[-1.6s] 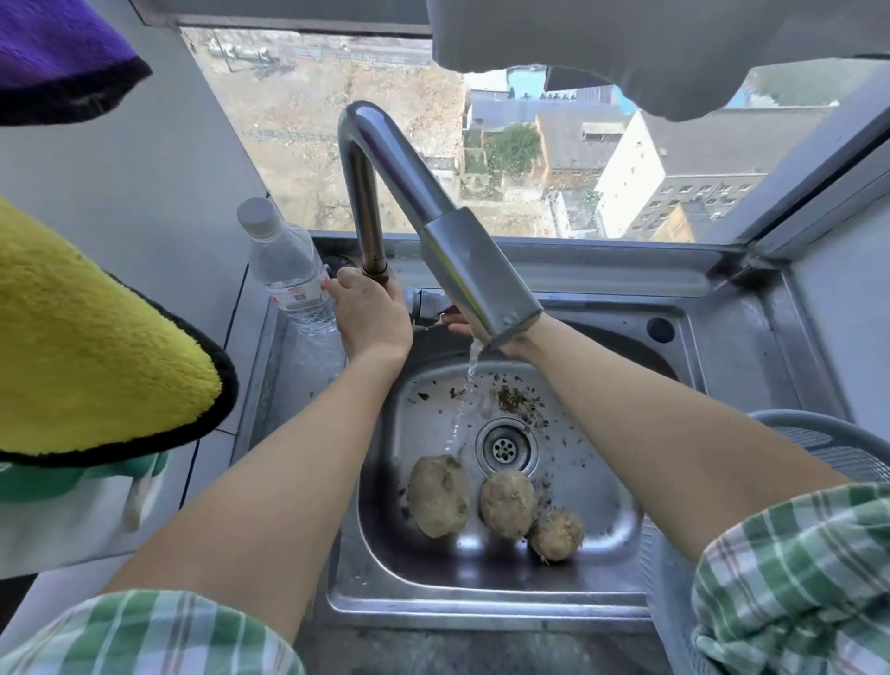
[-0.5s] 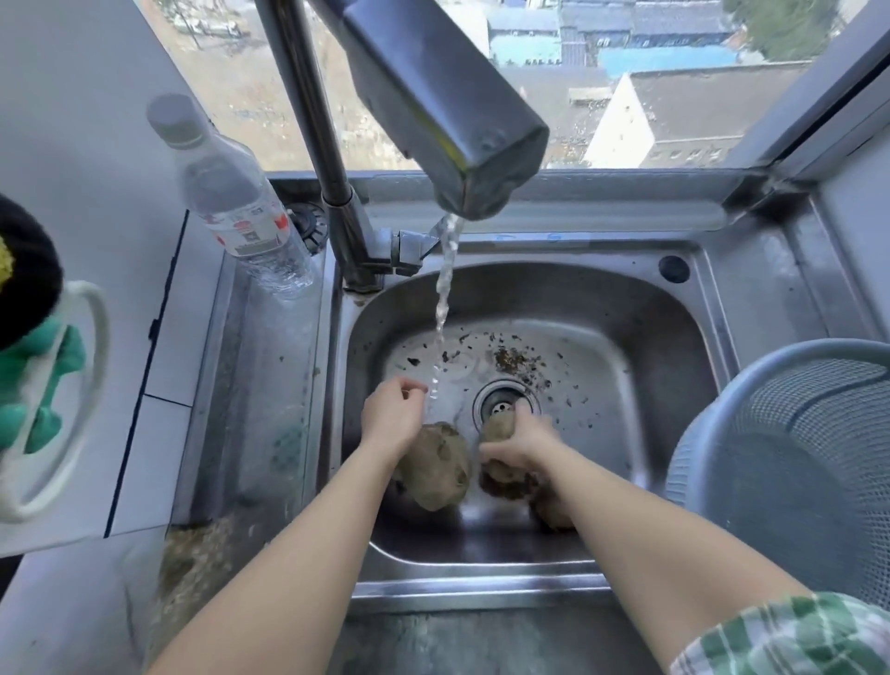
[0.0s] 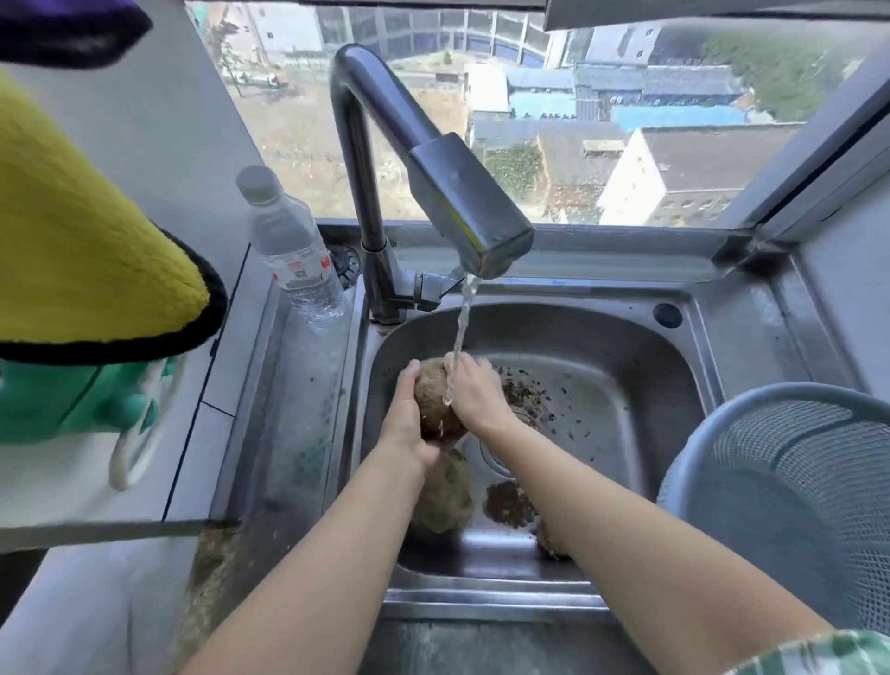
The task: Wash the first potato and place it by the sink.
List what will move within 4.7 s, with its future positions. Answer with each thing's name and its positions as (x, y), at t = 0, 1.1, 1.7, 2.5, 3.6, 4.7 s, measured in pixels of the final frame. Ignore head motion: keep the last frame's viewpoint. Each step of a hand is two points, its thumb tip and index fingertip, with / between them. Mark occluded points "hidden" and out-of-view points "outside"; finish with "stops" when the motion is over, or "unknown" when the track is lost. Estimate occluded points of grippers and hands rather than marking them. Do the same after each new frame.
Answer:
medium oval potato: (438, 398) (425, 412) (441, 395) (451, 408) (454, 399) (452, 398)
left hand: (427, 358)/(456, 376) (420, 369)/(443, 382) (464, 366)/(434, 377) (436, 375)/(437, 378) (424, 378)/(454, 387) (417, 379)/(439, 380)
right hand: (453, 356)/(445, 372) (426, 369)/(428, 369) (456, 368)/(441, 377) (447, 379)/(448, 368) (428, 383)/(451, 360) (447, 365)/(451, 355)

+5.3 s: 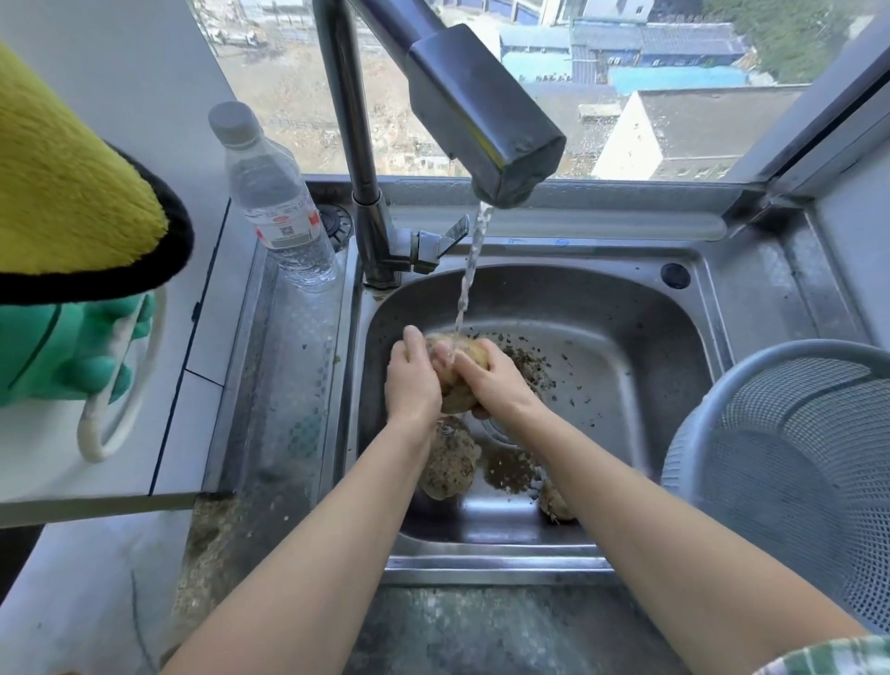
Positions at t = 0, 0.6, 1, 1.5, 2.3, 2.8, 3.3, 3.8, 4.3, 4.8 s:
medium oval potato: (456, 373) (463, 389) (469, 383) (462, 366) (452, 366) (447, 364) (444, 372) (438, 378) (449, 379) (432, 375)
left hand: (414, 319)/(436, 339) (444, 336)/(463, 347) (445, 327)/(458, 336) (446, 319)/(456, 325) (418, 331)/(436, 332) (410, 336)/(426, 341) (422, 341)/(443, 349) (434, 353)/(450, 357) (424, 353)/(451, 356) (421, 344)/(446, 350)
right hand: (441, 347)/(449, 355) (459, 345)/(452, 375) (461, 326)/(460, 365) (472, 318)/(461, 383) (474, 320)/(456, 355) (436, 338)/(444, 329) (455, 324)/(436, 322) (448, 332)/(447, 350) (456, 332)/(450, 359) (434, 334)/(434, 348)

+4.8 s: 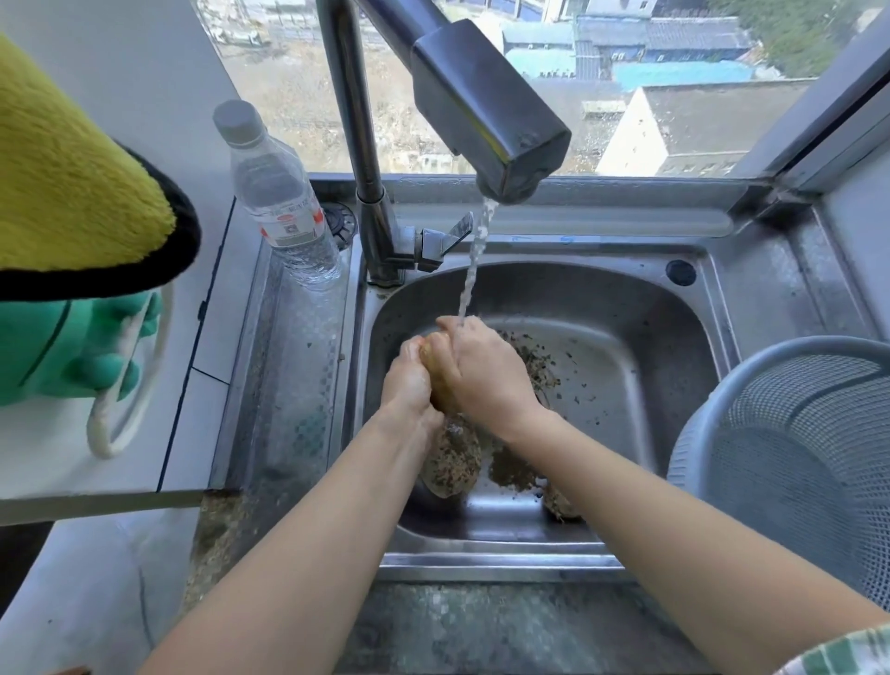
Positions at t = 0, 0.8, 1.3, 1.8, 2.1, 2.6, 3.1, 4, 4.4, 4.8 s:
medium oval potato: (437, 373) (455, 368) (444, 373) (440, 362) (439, 368) (457, 366) (462, 365) (451, 357) (454, 353) (446, 350)
left hand: (425, 342)/(451, 348) (426, 343)/(450, 348) (422, 342)/(445, 349) (438, 311)/(462, 329) (436, 327)/(475, 333) (441, 327)/(477, 341) (443, 324)/(481, 363) (420, 320)/(457, 351) (418, 314)/(451, 346) (413, 314)/(444, 346)
right hand: (439, 332)/(439, 346) (458, 320)/(447, 349) (448, 327)/(439, 321) (440, 337)/(439, 313) (441, 329)/(440, 309) (463, 311)/(446, 318) (472, 300)/(453, 335) (439, 363)/(440, 318) (437, 346)/(443, 311) (433, 355)/(436, 312)

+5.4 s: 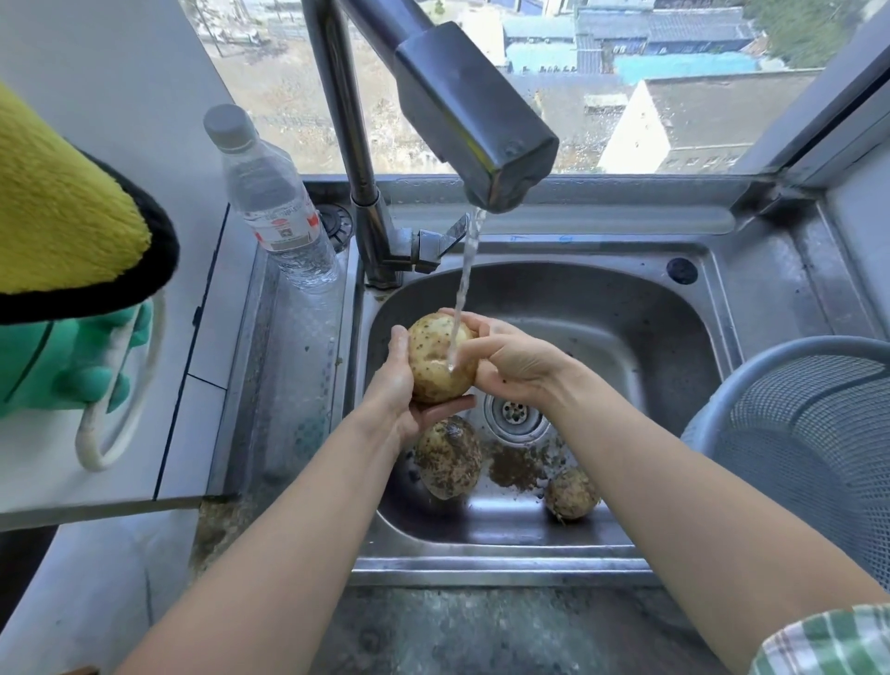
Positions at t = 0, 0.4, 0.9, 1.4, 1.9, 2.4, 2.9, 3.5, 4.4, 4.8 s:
left hand: (407, 323)/(439, 348) (409, 320)/(446, 355) (406, 321)/(448, 355) (407, 315)/(448, 342) (414, 319)/(446, 340) (414, 330)/(443, 338) (426, 319)/(464, 340) (426, 317)/(464, 337) (417, 324)/(456, 332) (413, 320)/(455, 342)
right hand: (444, 370)/(430, 318) (435, 367)/(432, 321) (437, 368)/(432, 323) (468, 332)/(461, 301) (425, 344)/(431, 309) (437, 307)/(445, 304) (421, 341)/(420, 316) (435, 320)/(429, 316) (460, 302)/(437, 305) (428, 351)/(429, 314)

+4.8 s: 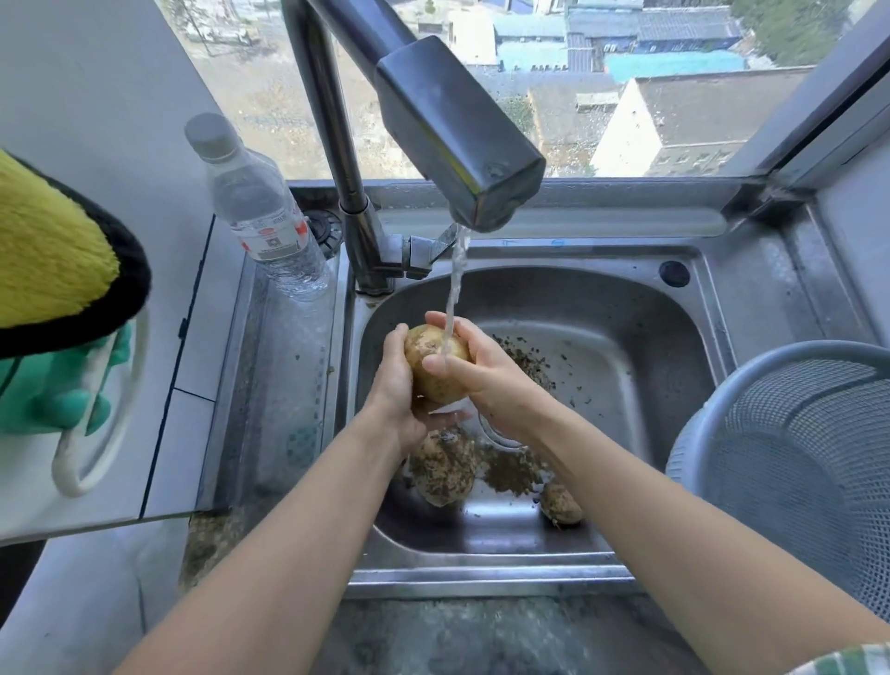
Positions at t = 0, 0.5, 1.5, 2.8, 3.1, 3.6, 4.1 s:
medium oval potato: (435, 363) (445, 368) (442, 358) (437, 367) (443, 363) (453, 369) (433, 352)
left hand: (405, 327)/(448, 348) (421, 324)/(454, 332) (422, 311)/(451, 324) (418, 342)/(450, 351) (426, 347)/(458, 356) (435, 338)/(485, 377) (381, 326)/(416, 337)
right hand: (420, 360)/(421, 321) (422, 331)/(425, 315) (431, 350)/(415, 313) (432, 307)/(410, 322) (443, 303)/(419, 323) (454, 307)/(438, 329) (415, 357)/(427, 308)

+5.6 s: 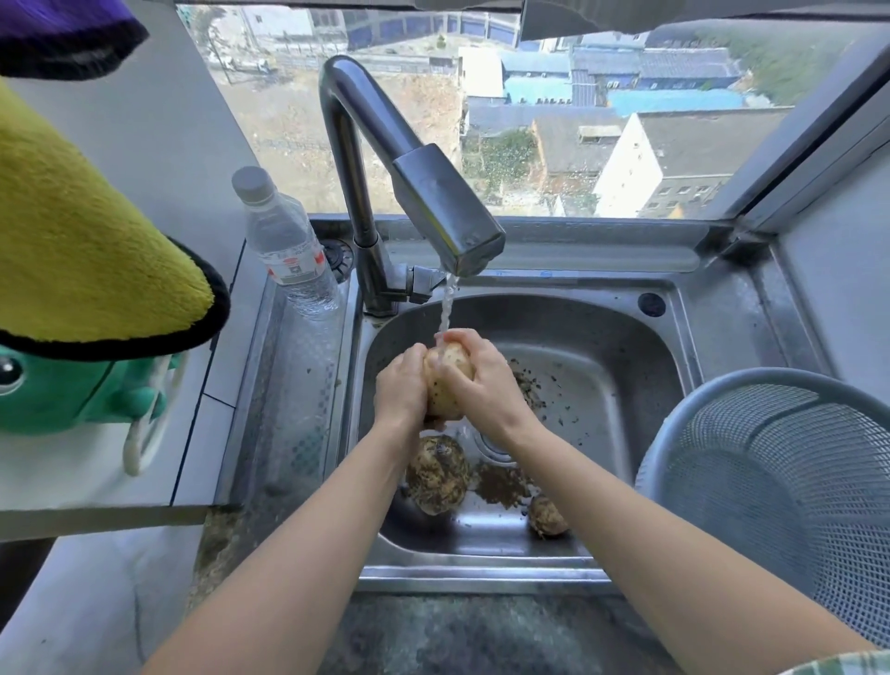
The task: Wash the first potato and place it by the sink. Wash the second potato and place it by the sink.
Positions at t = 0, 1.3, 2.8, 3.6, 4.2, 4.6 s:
medium oval potato: (446, 379) (463, 377) (436, 365) (414, 387) (306, 398) (303, 405)
left hand: (422, 348)/(443, 365) (418, 344)/(439, 375) (404, 333)/(444, 360) (426, 363)/(406, 373) (313, 378)/(276, 386) (296, 403)/(251, 405)
right hand: (433, 355)/(431, 339) (480, 354)/(446, 369) (418, 357)/(431, 328) (431, 364)/(434, 383) (414, 410)/(403, 415) (426, 395)/(410, 397)

